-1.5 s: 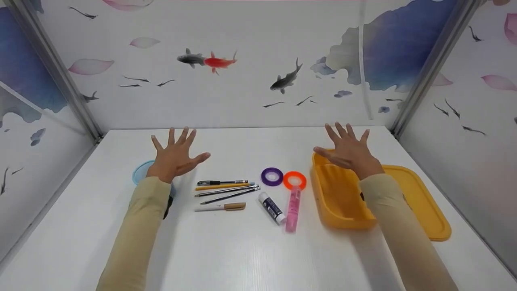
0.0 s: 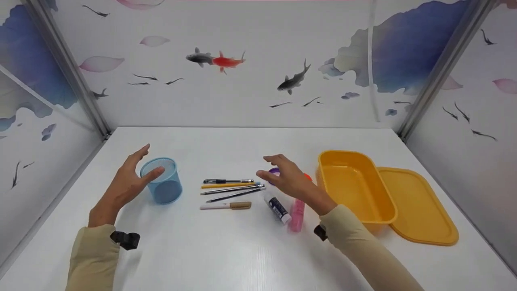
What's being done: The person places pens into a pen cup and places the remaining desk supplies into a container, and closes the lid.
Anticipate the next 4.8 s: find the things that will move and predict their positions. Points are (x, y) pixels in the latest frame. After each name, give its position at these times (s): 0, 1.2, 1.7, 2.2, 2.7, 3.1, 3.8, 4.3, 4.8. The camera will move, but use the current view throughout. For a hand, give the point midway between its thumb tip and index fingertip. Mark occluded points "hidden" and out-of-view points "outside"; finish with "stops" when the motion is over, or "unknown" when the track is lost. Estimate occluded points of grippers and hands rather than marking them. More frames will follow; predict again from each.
white marker with gold cap: (226, 206) (225, 206) (225, 203) (223, 192) (212, 167) (194, 161) (168, 162) (168, 172) (167, 175)
left hand: (160, 158) (161, 176) (163, 178) unknown
right hand: (264, 167) (247, 205) (245, 205) (240, 182) (230, 155) (210, 144) (181, 144) (179, 155) (176, 166)

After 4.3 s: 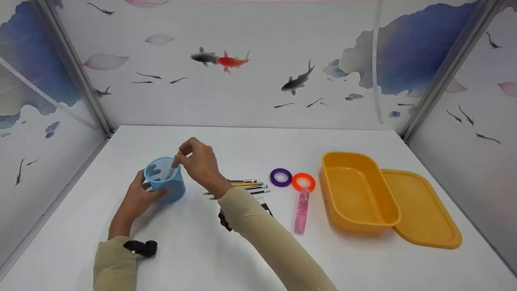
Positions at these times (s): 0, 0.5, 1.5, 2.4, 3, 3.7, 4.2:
black striped pencil: (252, 194) (252, 194) (252, 194) (252, 194) (252, 194) (241, 197) (240, 197)
right hand: (183, 155) (180, 165) (213, 158) (256, 171) (267, 182) (270, 191) (270, 194)

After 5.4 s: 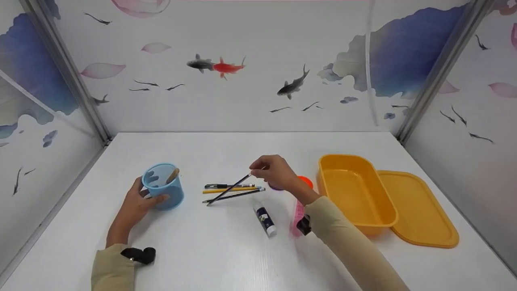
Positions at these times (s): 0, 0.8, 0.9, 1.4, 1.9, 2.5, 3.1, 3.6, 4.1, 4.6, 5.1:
black striped pencil: (229, 189) (216, 167) (214, 164) (196, 154) (186, 161) (176, 171) (172, 175) (176, 172) stops
right hand: (255, 173) (237, 148) (236, 145) (224, 136) (210, 143) (197, 154) (189, 160) (196, 162) (218, 173) (242, 183) (260, 184)

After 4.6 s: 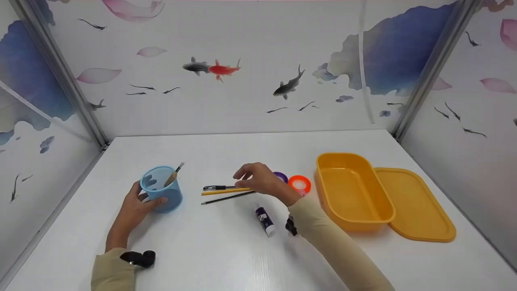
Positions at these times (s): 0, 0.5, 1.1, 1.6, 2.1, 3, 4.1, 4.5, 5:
black striped pencil: (231, 196) (231, 196) (231, 196) (231, 197) (233, 195) (226, 184) (204, 153) (198, 155) (188, 153)
right hand: (240, 183) (258, 184) (262, 186) (264, 188) (264, 190) (253, 176) (233, 142) (225, 134) (215, 133)

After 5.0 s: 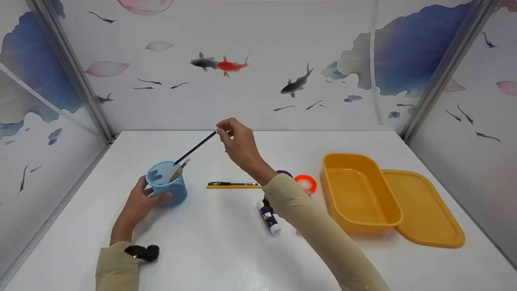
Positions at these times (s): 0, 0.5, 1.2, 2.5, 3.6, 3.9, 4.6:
black striped pencil: (195, 149) (188, 159) (179, 169) stops
right hand: (221, 130) (209, 139) (201, 154) (229, 163) (261, 173) (262, 182) (263, 188)

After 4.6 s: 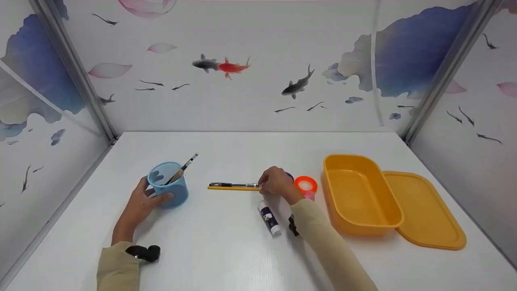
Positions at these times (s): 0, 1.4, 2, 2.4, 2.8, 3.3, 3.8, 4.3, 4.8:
yellow pencil: (236, 188) (211, 160) (199, 147) (191, 155) (188, 161) (181, 168) stops
right hand: (264, 189) (234, 146) (227, 132) (217, 137) (211, 141) (202, 152) (201, 154) (218, 157) (241, 168)

